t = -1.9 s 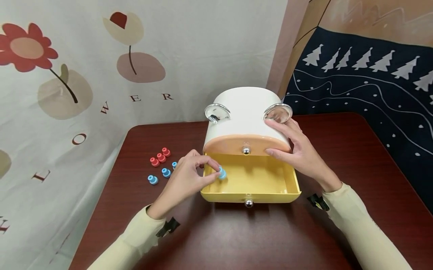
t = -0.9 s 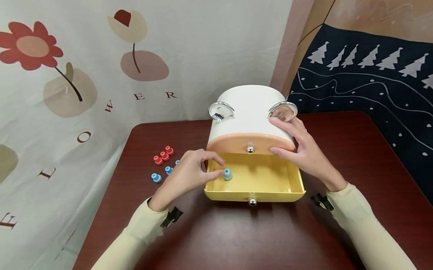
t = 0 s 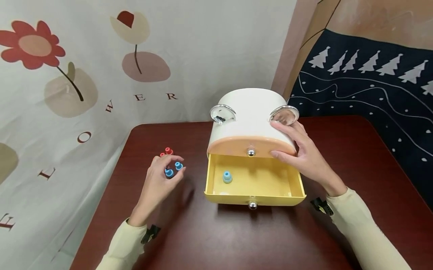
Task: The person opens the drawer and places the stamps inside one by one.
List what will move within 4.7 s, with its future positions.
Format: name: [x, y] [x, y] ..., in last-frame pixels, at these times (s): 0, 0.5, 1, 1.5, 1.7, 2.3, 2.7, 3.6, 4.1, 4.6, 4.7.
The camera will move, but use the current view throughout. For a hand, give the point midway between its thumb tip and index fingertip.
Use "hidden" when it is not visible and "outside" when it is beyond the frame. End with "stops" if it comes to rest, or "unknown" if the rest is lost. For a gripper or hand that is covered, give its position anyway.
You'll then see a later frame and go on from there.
blue stamp: [179, 166] [179, 166] [181, 166] [186, 168] [188, 169] [190, 162] [199, 162] [236, 170] [245, 174] stops
left hand: [177, 166] [171, 164] [173, 166] [177, 168] [179, 169] [179, 162] [188, 164] [227, 173] [237, 175] stops

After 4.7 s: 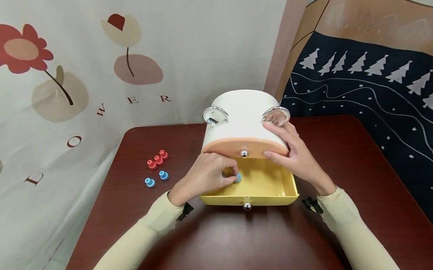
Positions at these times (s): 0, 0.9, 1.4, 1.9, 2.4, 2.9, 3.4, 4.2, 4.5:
blue stamp: [164, 175] [164, 175] [164, 175] [164, 175] [167, 177] [173, 180] [176, 175] [197, 173] [212, 178]
left hand: [231, 179] [200, 177] [172, 171] [156, 174] [160, 177] [164, 179] [167, 176] [186, 176] [203, 180]

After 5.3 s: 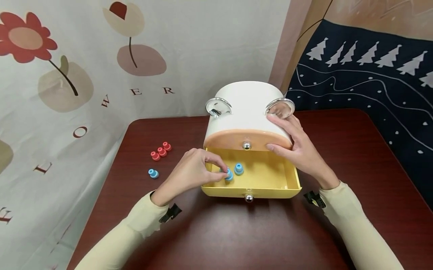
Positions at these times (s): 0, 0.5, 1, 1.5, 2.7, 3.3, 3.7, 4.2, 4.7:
blue stamp: [153, 173] [153, 173] [153, 173] [153, 173] [151, 173] [159, 175] [169, 176] [180, 172] [195, 169]
left hand: [221, 175] [223, 177] [222, 170] [184, 161] [144, 171] [150, 174] [160, 175] [170, 174] [184, 172]

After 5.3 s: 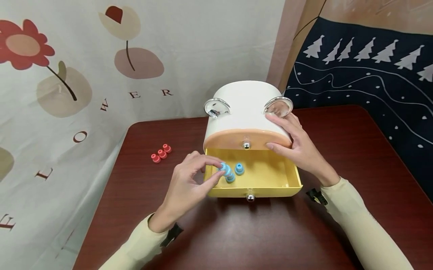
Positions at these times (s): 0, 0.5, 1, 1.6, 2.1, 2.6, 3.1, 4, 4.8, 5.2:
blue stamp: [225, 170] [244, 173] [249, 174] [248, 175] [247, 174] [247, 174] [247, 174] hidden hidden hidden
yellow drawer: [252, 175] [252, 175] [252, 175] [252, 175] [252, 175] [252, 175] [250, 169] [246, 158] stops
left hand: [217, 171] [238, 175] [241, 176] [243, 174] [221, 185] [242, 205] [243, 191] [240, 163] [240, 169] [240, 174]

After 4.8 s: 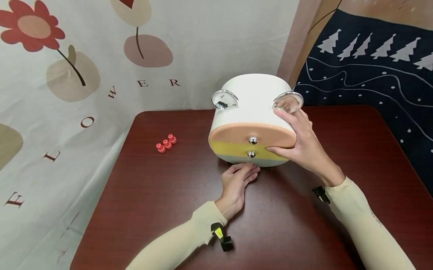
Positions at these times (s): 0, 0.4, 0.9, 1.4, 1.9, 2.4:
pale green drawer: [252, 162] [251, 164] [250, 171] [252, 177] stops
left hand: [245, 164] [245, 169] [243, 184] [244, 198] [209, 198] [167, 168]

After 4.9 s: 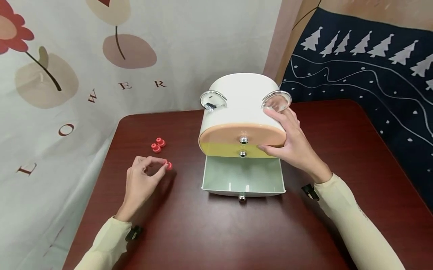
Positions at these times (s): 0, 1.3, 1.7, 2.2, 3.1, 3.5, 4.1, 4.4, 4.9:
red stamp: [168, 165] [237, 171] [239, 171] [236, 168] stops
red stamp: [156, 148] [156, 148] [156, 148] [156, 148] [156, 148] [156, 148] [156, 149] [156, 149] [163, 157]
left hand: [160, 164] [230, 170] [234, 171] [227, 169] [156, 143] [149, 148] [151, 151] [150, 151] [155, 155]

